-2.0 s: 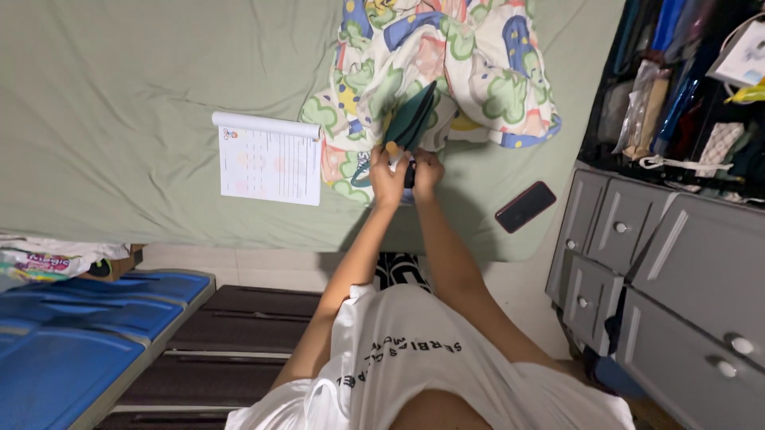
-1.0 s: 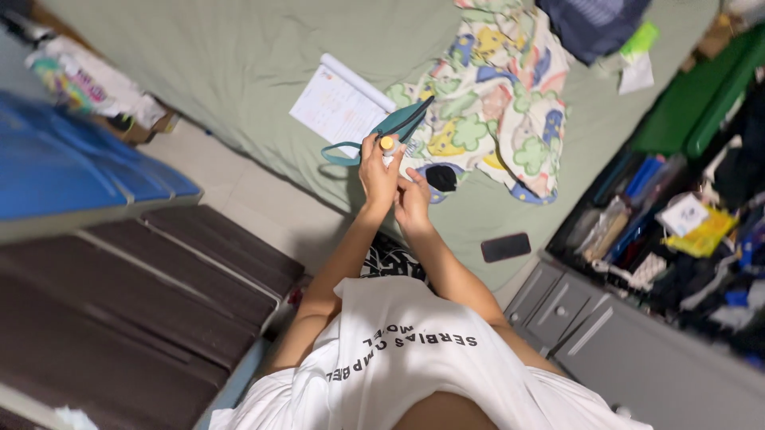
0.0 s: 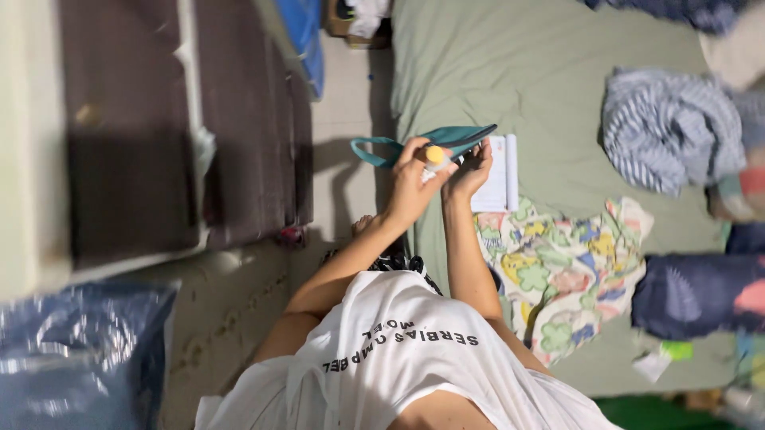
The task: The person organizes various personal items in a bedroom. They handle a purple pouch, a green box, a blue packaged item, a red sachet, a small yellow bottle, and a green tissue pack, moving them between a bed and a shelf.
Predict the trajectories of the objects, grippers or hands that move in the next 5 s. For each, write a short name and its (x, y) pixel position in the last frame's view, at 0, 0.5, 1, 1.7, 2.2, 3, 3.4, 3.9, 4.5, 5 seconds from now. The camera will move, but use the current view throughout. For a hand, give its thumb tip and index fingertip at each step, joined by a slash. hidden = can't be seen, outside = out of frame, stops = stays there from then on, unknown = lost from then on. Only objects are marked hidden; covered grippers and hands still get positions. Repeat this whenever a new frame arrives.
teal zippered pouch: (455, 140) (354, 188) (211, 337) (17, 420) outside outside stops
small white bottle with yellow cap: (436, 159) (339, 256) outside outside outside outside outside (37, 379) (189, 289) (311, 214)
crumpled white tissue: (427, 176) (339, 272) outside outside outside outside outside (63, 416) (257, 304) (335, 225)
left hand: (452, 168)/(445, 152) (356, 252)/(334, 242) outside outside outside outside (17, 419)/outside (55, 391)/(28, 364) (193, 303)/(188, 270) (307, 223)/(298, 201)
right hand: (490, 149)/(483, 134) (381, 160)/(358, 156) (220, 327)/(234, 313) outside outside outside outside (100, 381)/(98, 340) (265, 296)/(270, 301) (322, 224)/(326, 207)

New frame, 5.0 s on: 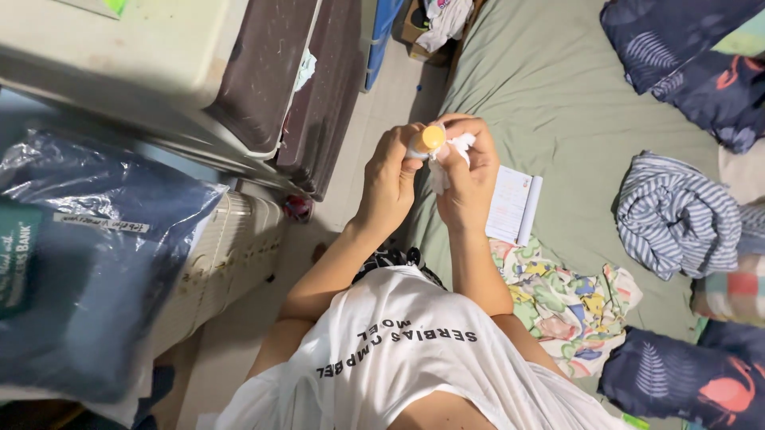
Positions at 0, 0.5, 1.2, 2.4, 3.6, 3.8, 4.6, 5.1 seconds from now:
small white bottle with yellow cap: (426, 142) (402, 94) (392, 0) outside outside outside outside outside
crumpled white tissue: (449, 156) (434, 115) outside outside outside outside outside outside
left hand: (417, 150)/(419, 126) (404, 116)/(395, 85) (415, 22)/outside outside outside outside outside outside
right hand: (440, 151)/(447, 138) (426, 108)/(431, 103) outside outside outside outside outside outside

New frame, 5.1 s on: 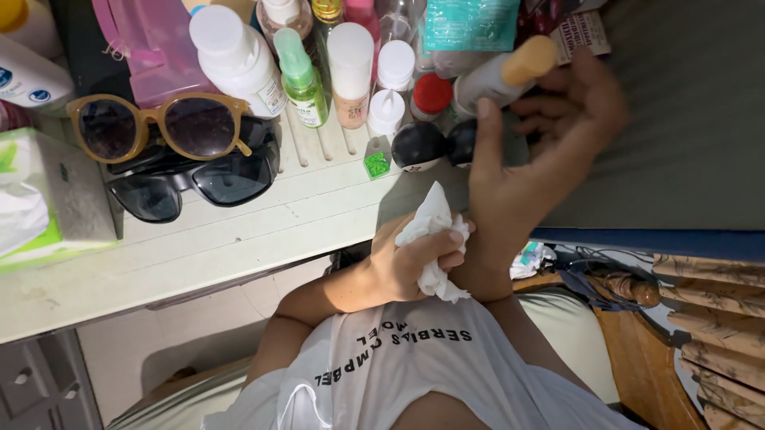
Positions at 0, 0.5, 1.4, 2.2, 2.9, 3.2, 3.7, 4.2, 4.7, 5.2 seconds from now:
crumpled white tissue: (434, 239) (413, 247) (291, 334) outside outside hidden hidden hidden hidden hidden
workbook with yellow spine: outside outside outside outside outside outside outside outside outside (346, 423)
left hand: (460, 254)/(461, 231) (441, 257)/(436, 245) (311, 336)/(293, 321) outside outside outside outside outside outside outside
right hand: (485, 107)/(568, 76) (502, 171)/(529, 168) (321, 335)/(312, 311) outside outside outside outside outside outside (321, 415)/(302, 416)

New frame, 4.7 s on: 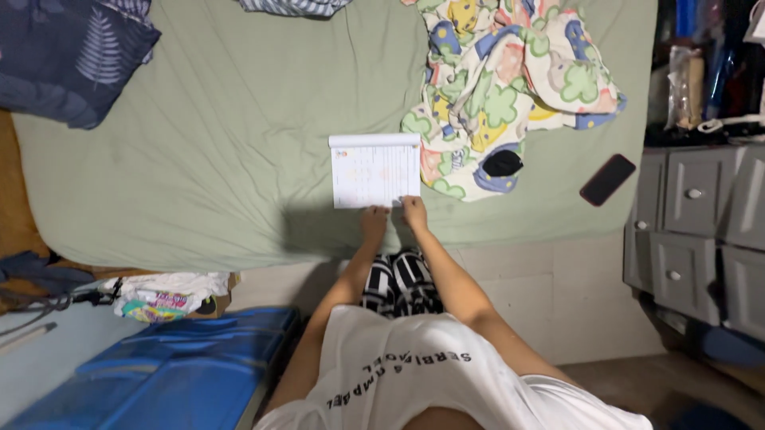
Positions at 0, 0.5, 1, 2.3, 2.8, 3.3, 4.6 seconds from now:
workbook with yellow spine: (375, 171) (376, 171) (377, 183) (484, 233) (572, 323) (655, 426) outside
left hand: (384, 192)/(389, 198) (377, 196)/(383, 202) (396, 215)/(389, 200) (506, 271)/(496, 263) (568, 339)/(548, 321) outside/(711, 398) outside
right hand: (401, 188)/(401, 192) (400, 192)/(421, 194) (399, 192)/(402, 194) (532, 199)/(512, 187) (640, 302)/(619, 292) outside outside

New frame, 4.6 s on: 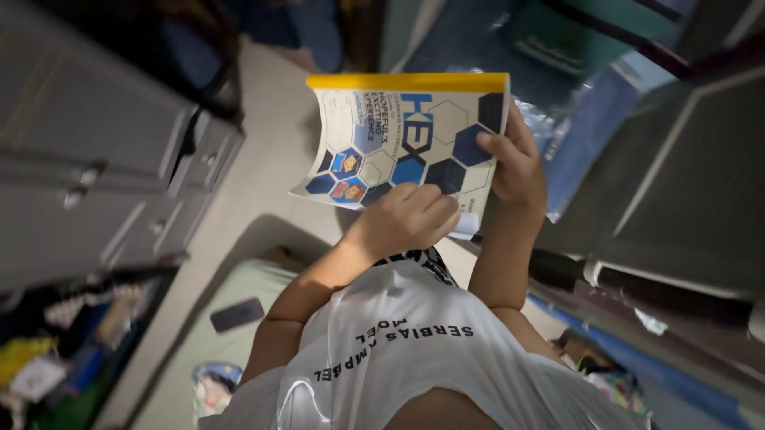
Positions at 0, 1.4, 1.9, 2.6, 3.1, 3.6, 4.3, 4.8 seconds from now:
teal zippered pouch: (568, 42) outside outside (571, 12) (567, 16) (567, 16) (567, 16) hidden
crumpled white tissue: hidden hidden hidden hidden (529, 97) (537, 169) hidden hidden
workbook with yellow spine: (406, 141) (507, 93) (518, 88) (527, 69) (534, 65) (534, 65) (534, 65) hidden
left hand: (443, 208)/(436, 215) (512, 162)/(523, 156) (520, 162)/(531, 150) (537, 142)/(550, 124) (543, 102)/(554, 94) (543, 147)/(531, 158) (484, 379)/(466, 363) outside
right hand: (488, 141)/(485, 97) (581, 15)/outside (632, 0)/outside outside (592, 41)/(594, 42) (553, 150)/(556, 149) (488, 396)/(489, 391) outside

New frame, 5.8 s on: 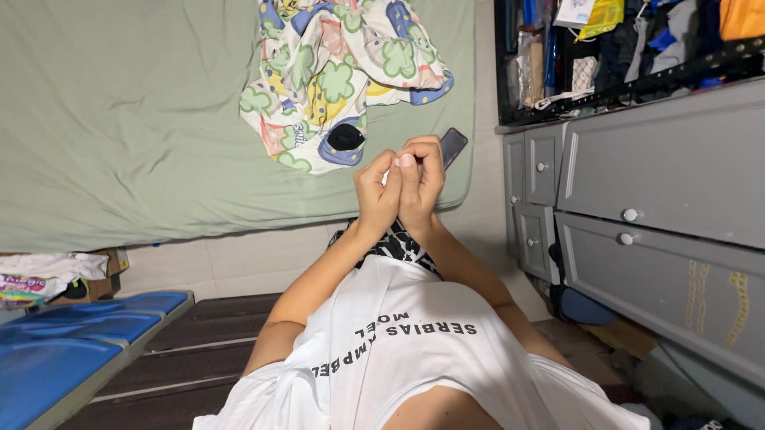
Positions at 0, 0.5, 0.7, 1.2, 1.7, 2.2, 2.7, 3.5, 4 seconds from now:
crumpled white tissue: (385, 177) hidden hidden hidden (360, 185) (368, 202) (368, 199) (370, 196) (361, 199)
small black cloth: (345, 137) (345, 137) (345, 137) (345, 143) (361, 172) (379, 195) (380, 188) (379, 196) (395, 178)
left hand: (397, 160)/(400, 167) (358, 147)/(359, 147) (353, 151)/(355, 155) (340, 149)/(323, 139) (363, 172)/(366, 165) (370, 188)/(371, 178) (373, 170)/(377, 174) (383, 191)/(369, 179) (372, 191)/(367, 191)
right hand: (406, 156)/(404, 157) (366, 144)/(364, 142) (357, 151)/(355, 149) (346, 155)/(341, 150) (355, 150)/(366, 149) (370, 187)/(369, 174) (378, 175)/(373, 172) (376, 190)/(376, 192) (395, 172)/(394, 178)

